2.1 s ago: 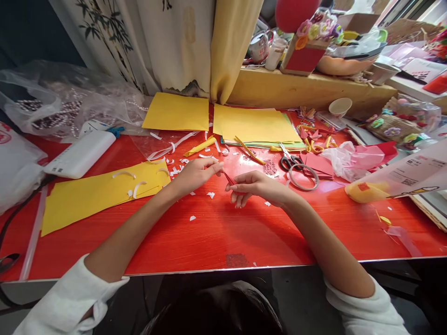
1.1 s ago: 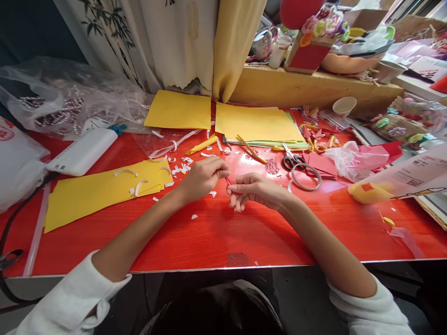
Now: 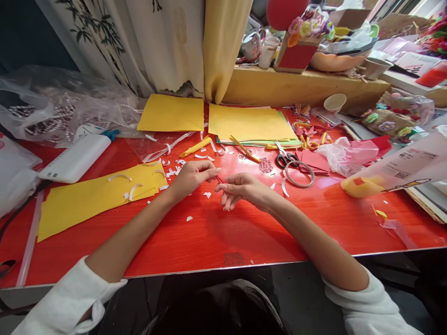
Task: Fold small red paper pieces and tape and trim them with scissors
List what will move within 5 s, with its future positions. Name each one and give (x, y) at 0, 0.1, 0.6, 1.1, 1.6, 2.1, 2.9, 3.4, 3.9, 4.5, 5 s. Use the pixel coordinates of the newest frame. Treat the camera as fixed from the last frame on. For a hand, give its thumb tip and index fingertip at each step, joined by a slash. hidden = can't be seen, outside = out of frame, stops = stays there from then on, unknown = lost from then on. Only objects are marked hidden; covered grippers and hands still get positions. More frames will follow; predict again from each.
small folded red paper piece: (219, 180) (219, 179) (218, 179) (220, 185) (221, 191) (223, 191) (224, 182) (225, 174) (224, 181) stops
left hand: (220, 169)/(212, 180) (219, 169)/(212, 179) (216, 165)/(207, 176) (219, 172)/(212, 179) (210, 180)/(222, 186) (214, 186)/(218, 190) (223, 175)/(222, 180) (221, 173)/(220, 174) (209, 195)/(202, 197) (192, 164)/(196, 160) (240, 217)/(241, 211)
right hand: (218, 186)/(217, 192) (218, 186)/(217, 191) (225, 189)/(221, 196) (227, 194)/(238, 206) (253, 153)/(253, 168) (234, 195)/(226, 196) (229, 181)/(230, 186) (231, 176)/(231, 177) (238, 185)/(240, 183) (267, 217)/(260, 211) (258, 217)/(249, 209)

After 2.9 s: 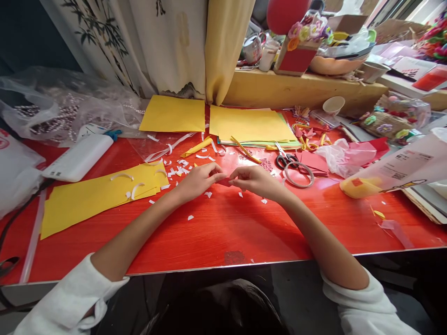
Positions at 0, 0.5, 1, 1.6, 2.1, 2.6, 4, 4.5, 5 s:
thin roll of white tape: (299, 175) (299, 175) (299, 175) (299, 175) (299, 175) (299, 175) (299, 175) (299, 175) (276, 144)
left hand: (224, 175)/(223, 180) (222, 173)/(221, 174) (210, 195)/(204, 197) (193, 163)/(198, 160) (240, 217)/(242, 211) (219, 199)/(218, 203) (194, 171)/(182, 173) (202, 176)/(202, 170) (248, 173)/(246, 147)
right hand: (230, 181)/(231, 185) (232, 176)/(232, 177) (239, 185)/(241, 182) (267, 217)/(260, 210) (259, 217)/(250, 208) (269, 207)/(268, 194) (257, 248)/(257, 275) (289, 208)/(286, 204) (276, 160)/(272, 161)

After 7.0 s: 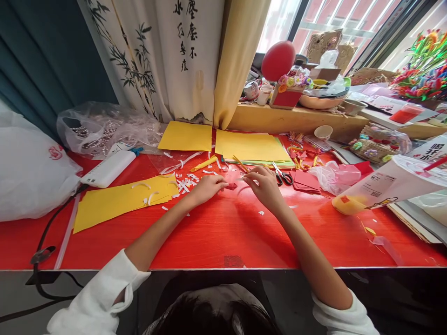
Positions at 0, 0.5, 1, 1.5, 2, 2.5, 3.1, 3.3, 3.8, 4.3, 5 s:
thin roll of white tape: (248, 197) (258, 202) (253, 204) stops
left hand: (227, 184)/(228, 188) (224, 182)/(229, 181) (231, 186)/(236, 184) (231, 186)/(237, 185) (236, 188)/(238, 186) (234, 188)/(237, 185) (233, 191)/(238, 187) (232, 191)/(238, 187) (234, 188)/(239, 186) (233, 187)/(239, 184) (237, 186)/(239, 183)
right hand: (245, 178)/(244, 181) (239, 185)/(239, 189) stops

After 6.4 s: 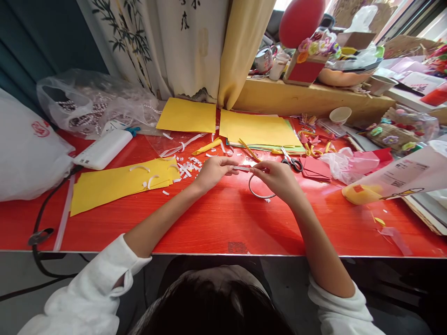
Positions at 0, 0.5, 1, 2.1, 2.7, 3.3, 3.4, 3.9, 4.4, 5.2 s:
small folded red paper piece: (241, 168) (242, 168) (242, 167) (243, 176) (241, 172) (240, 174) (236, 173) (230, 179) (234, 181) (235, 181)
thin roll of white tape: (262, 185) (263, 185) (264, 184) (259, 190) (257, 179) (247, 182) (246, 180) (244, 159) (237, 159) (239, 155)
black-handled scissors: (289, 160) (289, 160) (289, 160) (289, 160) (289, 160) (289, 160) (289, 160) (286, 164) (273, 163) (259, 176)
left hand: (235, 167)/(240, 165) (235, 166)/(240, 164) (234, 167)/(240, 165) (243, 175)/(241, 177) (242, 172)/(237, 176) (244, 175)/(235, 180) (243, 173)/(235, 178) (246, 170)/(244, 165) (248, 171)/(239, 163) (249, 169)/(241, 161)
right hand: (252, 169)/(251, 172) (253, 168)/(253, 173) (252, 168)/(253, 172) (245, 175)/(244, 178) (248, 170)/(248, 174) (245, 172)/(239, 165) (255, 164)/(252, 149) (285, 168)/(288, 164) (272, 179)/(260, 158) (260, 187)/(251, 176)

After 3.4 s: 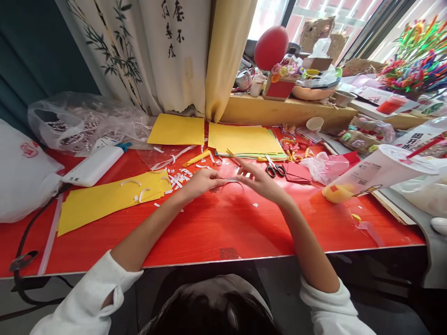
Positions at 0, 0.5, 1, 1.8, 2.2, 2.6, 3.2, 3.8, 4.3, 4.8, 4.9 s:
small folded red paper piece: (223, 181) (218, 188) (221, 190) stops
thin roll of white tape: (233, 188) (229, 169) (222, 169) (224, 166) stops
black-handled scissors: (273, 167) (270, 171) (254, 171) (244, 183) (241, 183) stops
left hand: (230, 181)/(223, 187) (231, 178)/(230, 174) (233, 180)/(226, 173) stops
right hand: (240, 173)/(236, 159) (270, 174)/(272, 171) (254, 185)/(244, 167) (245, 193)/(237, 184) (242, 192)/(234, 186) (239, 191)/(236, 191) (238, 190)/(235, 190) (237, 189)/(237, 192) (238, 190)/(237, 192) (241, 192)/(236, 191) (242, 191)/(236, 191)

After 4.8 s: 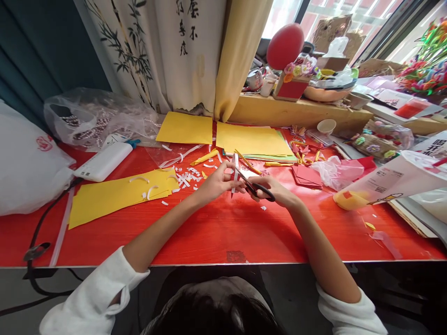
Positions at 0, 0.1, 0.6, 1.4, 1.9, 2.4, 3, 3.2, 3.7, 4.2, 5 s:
small folded red paper piece: (233, 192) (232, 193) (230, 195) (224, 192) (225, 189) (223, 172) (232, 174) (235, 175) (242, 176) (243, 187) (248, 187)
thin roll of white tape: (236, 167) (236, 167) (237, 168) (234, 175) (237, 178) (230, 168) hidden hidden hidden hidden hidden
black-handled scissors: (249, 184) (249, 185) (251, 183) (255, 188) (251, 195) (242, 190) (240, 194) stops
left hand: (246, 183)/(237, 172) (247, 183)/(237, 173) (244, 186)/(241, 173) (237, 187)/(242, 181) (237, 182)/(238, 169) (236, 172)/(235, 173) (244, 185)/(249, 184) (243, 181)/(244, 166) (242, 174)/(238, 183) (241, 174)/(242, 172) (243, 182)/(245, 176)
right hand: (252, 195)/(245, 193) (253, 194)/(246, 194) (261, 192)/(243, 191) (268, 196)/(246, 194) (268, 190)/(237, 205) (243, 194)/(244, 186) (241, 183)/(235, 170) (247, 178)/(238, 169) (245, 181)/(239, 172) (245, 178)/(242, 185) (250, 174)/(246, 182)

